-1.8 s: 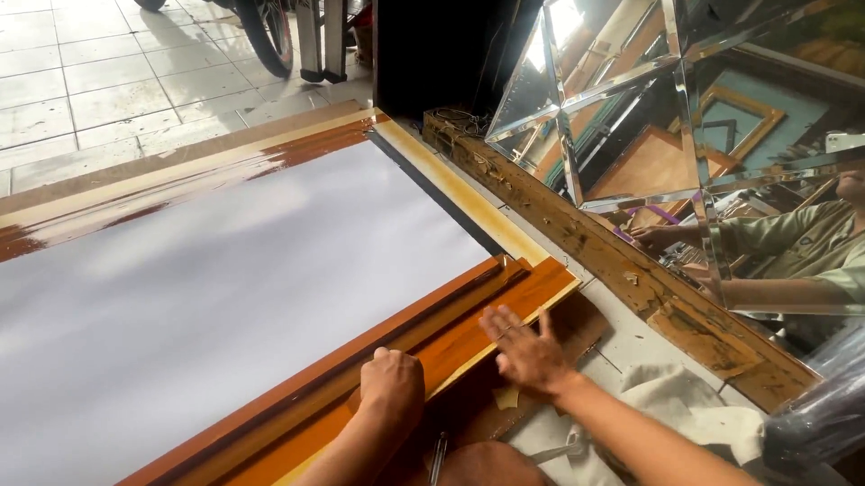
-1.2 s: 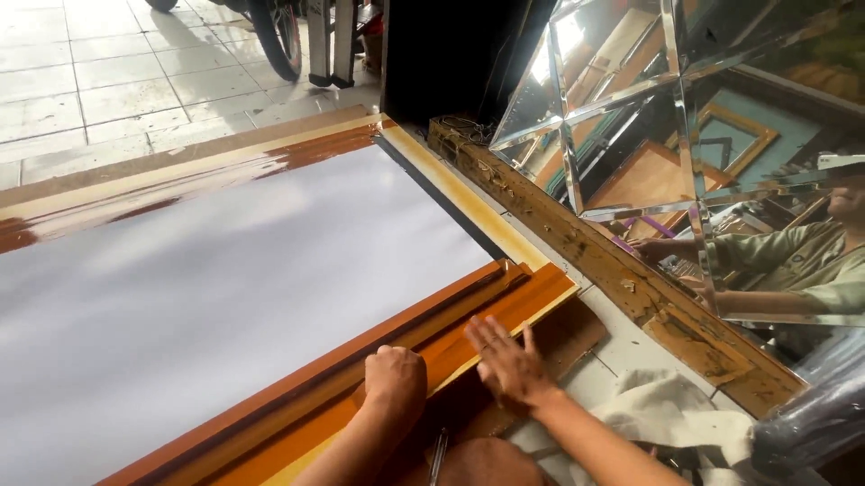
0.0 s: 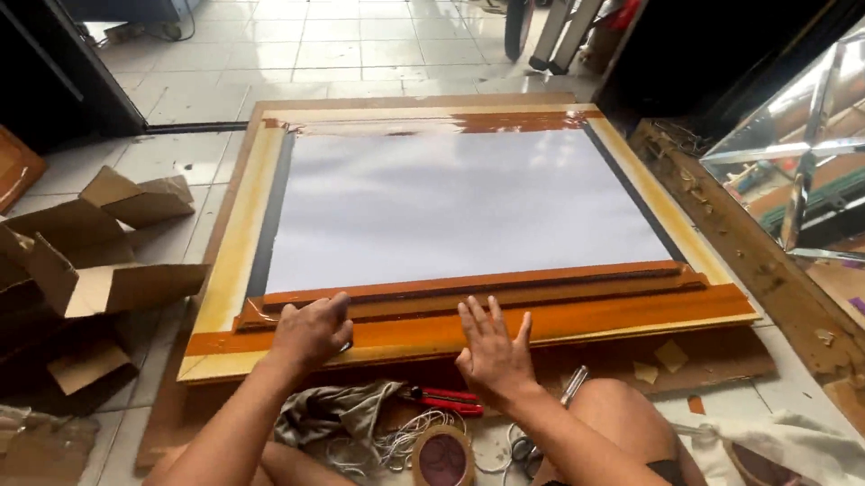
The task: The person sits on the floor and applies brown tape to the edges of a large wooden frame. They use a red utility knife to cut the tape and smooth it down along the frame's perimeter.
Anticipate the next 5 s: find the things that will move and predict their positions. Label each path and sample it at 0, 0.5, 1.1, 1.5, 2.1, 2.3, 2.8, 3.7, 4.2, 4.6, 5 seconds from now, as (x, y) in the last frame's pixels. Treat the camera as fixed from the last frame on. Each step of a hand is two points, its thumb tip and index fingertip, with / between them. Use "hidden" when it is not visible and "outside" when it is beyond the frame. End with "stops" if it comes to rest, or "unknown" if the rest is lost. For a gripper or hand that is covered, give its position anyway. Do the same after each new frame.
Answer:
brown packing tape roll: (333, 337) (331, 338) (325, 339) (328, 337) (326, 340) (324, 342) (152, 356) (136, 361) (137, 364) (135, 370) (142, 368)
grey-beige rag: (338, 410) (338, 410) (338, 410) (338, 410) (338, 410) (338, 410) (338, 410) (338, 410) (338, 410) (321, 418) (421, 356)
left hand: (347, 322)/(338, 320) (352, 331)/(360, 322) (362, 333)/(367, 323) (361, 331)/(365, 319) (359, 330)/(360, 324) (340, 359)/(344, 313) (174, 386)/(156, 326) (169, 350)/(104, 364) (176, 358)/(105, 361) (163, 364)/(89, 390) (168, 372)/(129, 387)
right hand: (462, 349)/(462, 304) (459, 370)/(464, 317) (553, 357)/(591, 308) (565, 301)/(609, 301) (379, 379)/(397, 325) (382, 379)/(397, 327) (385, 381)/(400, 326) (385, 381)/(393, 326) (386, 382)/(394, 328) (344, 442)/(340, 391) (429, 317)/(432, 323)

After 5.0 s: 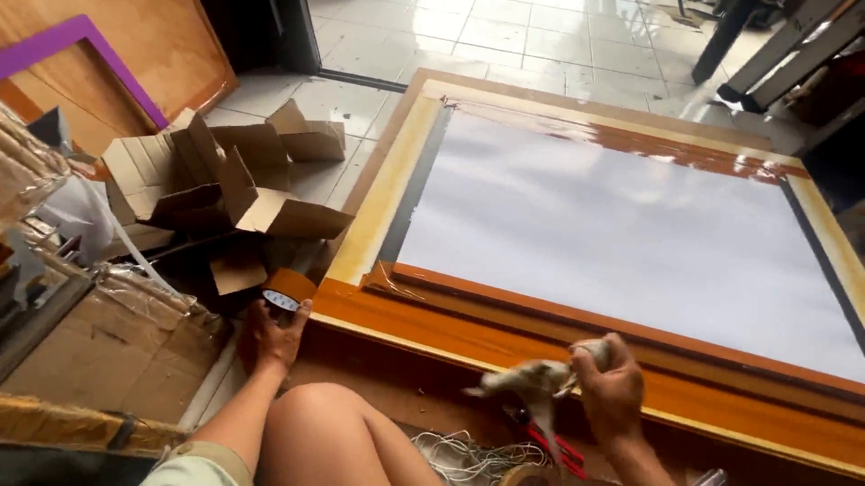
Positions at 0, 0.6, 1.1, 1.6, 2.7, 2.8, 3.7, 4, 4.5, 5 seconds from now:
grey-beige rag: (543, 382) (426, 341) (644, 402) (441, 349) (435, 349) (476, 361) (486, 426) stops
red utility knife: (554, 447) (554, 447) (554, 447) hidden hidden hidden (539, 401) (396, 294) (317, 281) (319, 283)
right hand: (577, 350)/(578, 357) (342, 348)/(336, 304) (612, 380)/(607, 372) (397, 339)/(384, 338) (420, 342)/(410, 340) (466, 359)/(461, 349) (534, 408)/(537, 409) (405, 293)/(391, 288) (320, 277)/(312, 275) (321, 281)/(318, 276)

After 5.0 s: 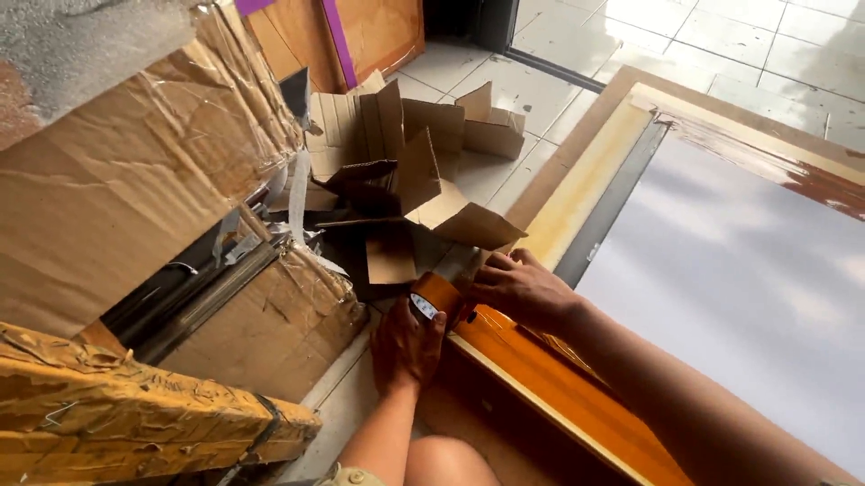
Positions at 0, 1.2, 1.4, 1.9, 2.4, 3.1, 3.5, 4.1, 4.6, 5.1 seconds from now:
brown packing tape roll: (434, 297) (594, 369) outside outside hidden hidden hidden hidden outside outside
grey-beige rag: outside outside outside outside outside outside (518, 352) (602, 417) outside outside
red utility knife: (473, 302) (648, 377) outside outside outside stops
left hand: (441, 314)/(407, 300) (451, 321)/(425, 309) (450, 319)/(423, 306) (610, 459)/(596, 423) outside (447, 355)/(445, 305) (446, 381)/(442, 324) (430, 334)/(453, 315) outside outside
right hand: (478, 303)/(476, 296) (607, 390)/(608, 391) outside outside outside outside/(707, 479) (473, 394)/(474, 342) (582, 458)/(572, 400) outside outside

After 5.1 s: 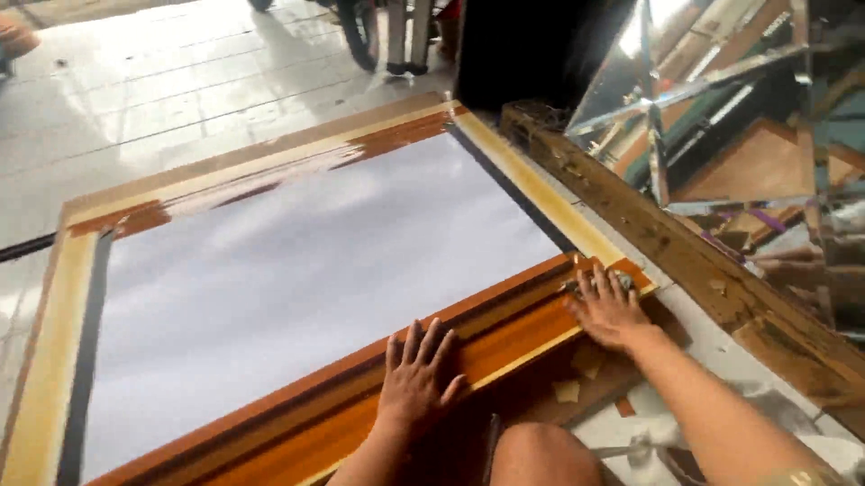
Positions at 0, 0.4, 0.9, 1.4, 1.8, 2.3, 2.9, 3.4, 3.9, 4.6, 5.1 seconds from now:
grey-beige rag: (608, 283) (540, 313) (634, 277) (632, 266) (549, 326) (453, 452) hidden hidden hidden hidden hidden
yellow tape roll with purple core: outside outside outside outside outside outside outside (327, 483) outside outside outside
left hand: (468, 377)/(453, 329) (469, 376)/(454, 328) (473, 381)/(464, 328) (475, 379)/(464, 331) (475, 379)/(464, 335) outside outside outside/(303, 479) outside outside outside
right hand: (564, 298)/(580, 266) (483, 350)/(509, 300) (580, 275)/(611, 253) (589, 258)/(615, 242) (489, 346)/(524, 307) (429, 447)/(430, 450) outside outside/(297, 458) (317, 473)/outside outside/(281, 471) outside/(308, 476)

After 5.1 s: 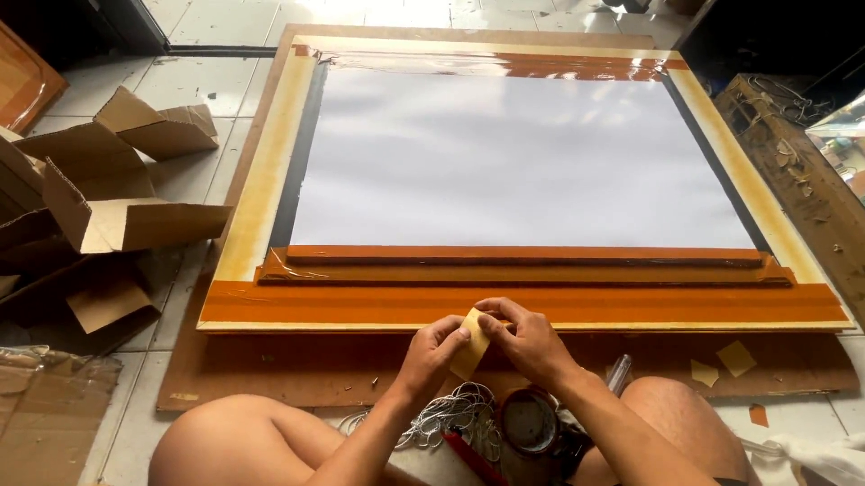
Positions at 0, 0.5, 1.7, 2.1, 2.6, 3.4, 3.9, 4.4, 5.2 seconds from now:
red utility knife: (472, 456) (472, 456) (472, 456) (482, 476) (507, 388) (505, 318) (501, 317) (495, 330) (487, 327)
yellow tape roll with purple core: (469, 343) (469, 340) (452, 326) (432, 363) (438, 363) (460, 358) (467, 364) (468, 367) (471, 372)
left hand: (468, 330)/(484, 332) (463, 326)/(477, 335) (469, 326)/(435, 303) (438, 333)/(417, 310) (437, 330)/(439, 329) (469, 339)/(450, 318) (465, 335)/(465, 312) (470, 341)/(468, 310) (477, 346)/(476, 312)
right hand: (480, 318)/(474, 312) (464, 337)/(468, 302) (472, 327)/(473, 309) (465, 451)/(483, 456) (495, 399)/(483, 361) (478, 323)/(483, 332) (477, 325)/(488, 299) (488, 342)/(497, 341) (477, 337)/(504, 340)

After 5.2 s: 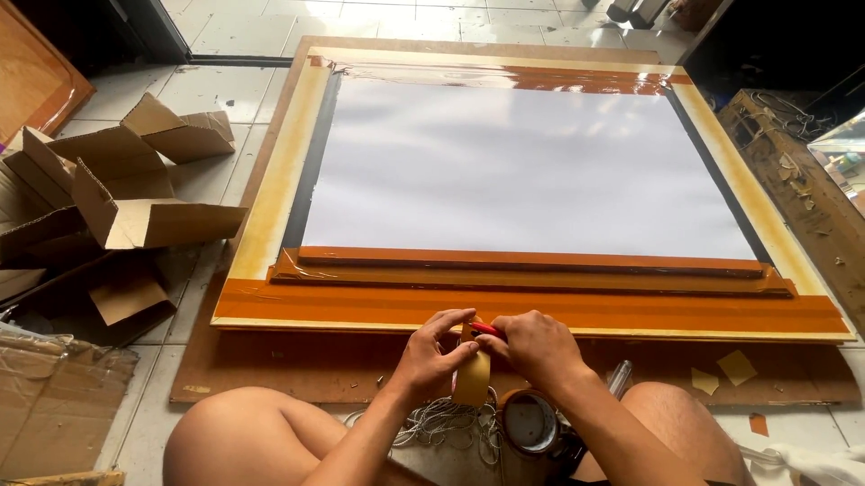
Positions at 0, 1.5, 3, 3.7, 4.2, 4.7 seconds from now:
red utility knife: (487, 328) (531, 310) (513, 343) (524, 342) (528, 349) (638, 340)
yellow tape roll with purple core: (470, 370) (478, 371) (463, 360) (466, 365) (470, 402) (455, 424)
left hand: (476, 345)/(476, 313) (479, 355)/(474, 307) (466, 388)/(465, 328) (475, 394)/(473, 336) (489, 399)/(479, 376) (484, 366)/(487, 360)
right hand: (477, 338)/(503, 342) (503, 324)/(516, 334) (504, 379)/(517, 366) (524, 360)/(537, 355) (509, 374)/(533, 371) (606, 346)/(620, 359)

